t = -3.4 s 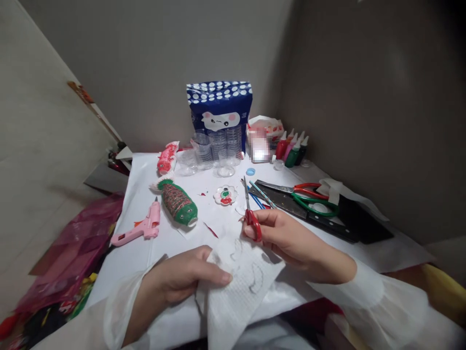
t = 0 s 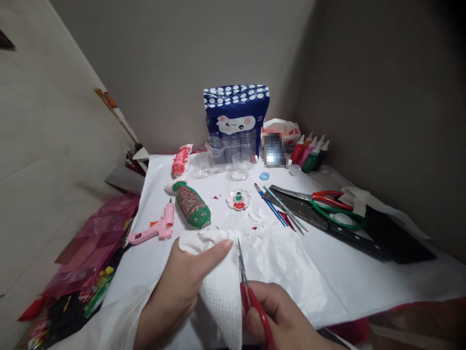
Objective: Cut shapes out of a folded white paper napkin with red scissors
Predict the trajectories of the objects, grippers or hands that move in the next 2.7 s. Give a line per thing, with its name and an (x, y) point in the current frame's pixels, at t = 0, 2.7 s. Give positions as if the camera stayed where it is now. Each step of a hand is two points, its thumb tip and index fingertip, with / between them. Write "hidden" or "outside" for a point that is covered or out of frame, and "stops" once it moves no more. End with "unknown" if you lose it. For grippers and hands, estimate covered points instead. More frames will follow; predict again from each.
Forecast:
folded white paper napkin: (221, 277) (224, 287)
left hand: (237, 231)/(234, 217) (232, 250)/(225, 228)
right hand: (242, 305)/(254, 325) (251, 312)/(269, 331)

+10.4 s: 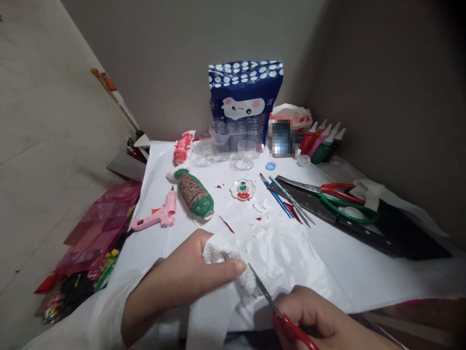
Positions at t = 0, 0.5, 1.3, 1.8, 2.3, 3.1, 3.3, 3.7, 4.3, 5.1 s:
small red-handled scissors: (280, 315) (284, 325) outside (324, 285) (267, 286) (262, 288) (259, 292) stops
folded white paper napkin: (222, 292) (217, 299) (211, 328) (256, 257) (265, 248) (261, 254) (257, 259) stops
left hand: (246, 262)/(243, 253) (245, 273)/(242, 270) (230, 340)/(217, 338) (228, 230)/(230, 228) (246, 239)/(234, 257) (240, 241)/(236, 245) (243, 244)/(233, 248) (247, 241)/(230, 250) (244, 244)/(225, 253) (246, 241)/(234, 251)
right hand: (280, 347)/outside outside outside (345, 299)/(335, 338) (256, 300)/(280, 318) (245, 304)/(276, 318) (243, 309)/(278, 321) (242, 316)/(268, 328) (252, 309)/(271, 317) (253, 307)/(271, 327)

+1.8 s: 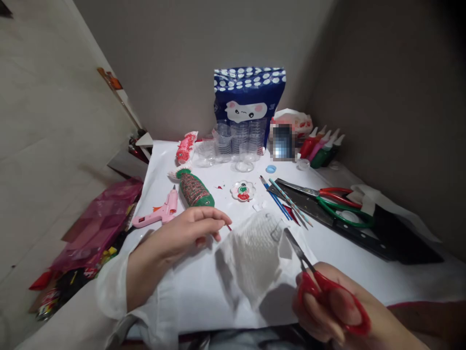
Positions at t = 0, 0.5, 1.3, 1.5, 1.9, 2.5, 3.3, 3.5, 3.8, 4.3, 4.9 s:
small red-handled scissors: (319, 282) (265, 283) (260, 284) (257, 288) (256, 288) (257, 288) (259, 288) (258, 288) (261, 289) (265, 297) (267, 302)
folded white paper napkin: (255, 255) (264, 246) (260, 251) (256, 256) (256, 255) (257, 257) (258, 256) (257, 254) (257, 256) (256, 264) (256, 270)
left hand: (229, 228)/(230, 227) (246, 236)/(234, 253) (240, 238)/(236, 243) (243, 242)/(234, 245) (247, 239)/(230, 247) (244, 241)/(225, 250) (246, 239)/(234, 248) (245, 240)/(233, 249) (244, 242)/(235, 249) (244, 243)/(227, 261) (244, 246)/(230, 266)
right hand: (338, 293)/(329, 333) (255, 294)/(277, 314) (244, 299)/(272, 314) (241, 303)/(274, 316) (240, 310)/(265, 323) (250, 302)/(268, 313) (251, 301)/(268, 322) (249, 301)/(268, 322) (249, 307)/(273, 329) (254, 315)/(282, 338) (258, 328)/(284, 341)

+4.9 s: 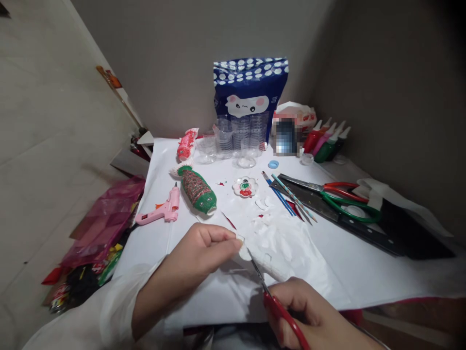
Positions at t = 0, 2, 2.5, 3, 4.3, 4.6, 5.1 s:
small red-handled scissors: (271, 297) hidden hidden (263, 291) (261, 289) (260, 288) (260, 283)
folded white paper napkin: (259, 266) (261, 269) (258, 268) (254, 265) (245, 249) (244, 248) (245, 243)
left hand: (247, 242)/(233, 263) (247, 249)/(241, 263) (242, 243)/(235, 262) (242, 243)/(230, 262) (239, 238)/(223, 256) stops

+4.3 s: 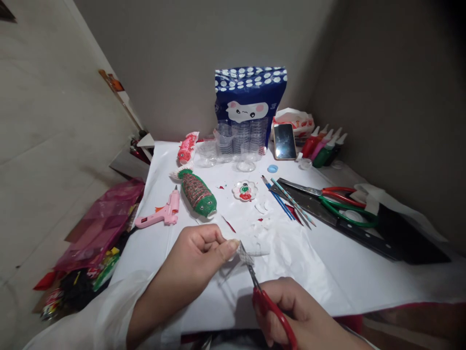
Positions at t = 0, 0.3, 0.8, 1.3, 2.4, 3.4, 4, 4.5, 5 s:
small red-handled scissors: (261, 294) (261, 292) (261, 288) (262, 288) (265, 293) (269, 303) (269, 305) (273, 318) (266, 298)
folded white paper napkin: (246, 253) (245, 251) (245, 246) (249, 248) (255, 262) (253, 272) (255, 274) (255, 280) (252, 272)
left hand: (240, 241)/(224, 260) (237, 240)/(223, 260) (239, 241)/(220, 259) (243, 246)/(231, 263) (243, 251)/(227, 266) (243, 248)/(216, 271) (242, 250)/(210, 274) (240, 269)/(207, 284) (246, 253)/(220, 281)
right hand: (261, 330)/(280, 335) (255, 329)/(278, 337) (250, 321)/(274, 329) (253, 320)/(277, 329) (253, 318)/(279, 334) (265, 339)/(285, 340) (262, 336)/(288, 338) (267, 345)/(294, 336) (253, 325)/(283, 338)

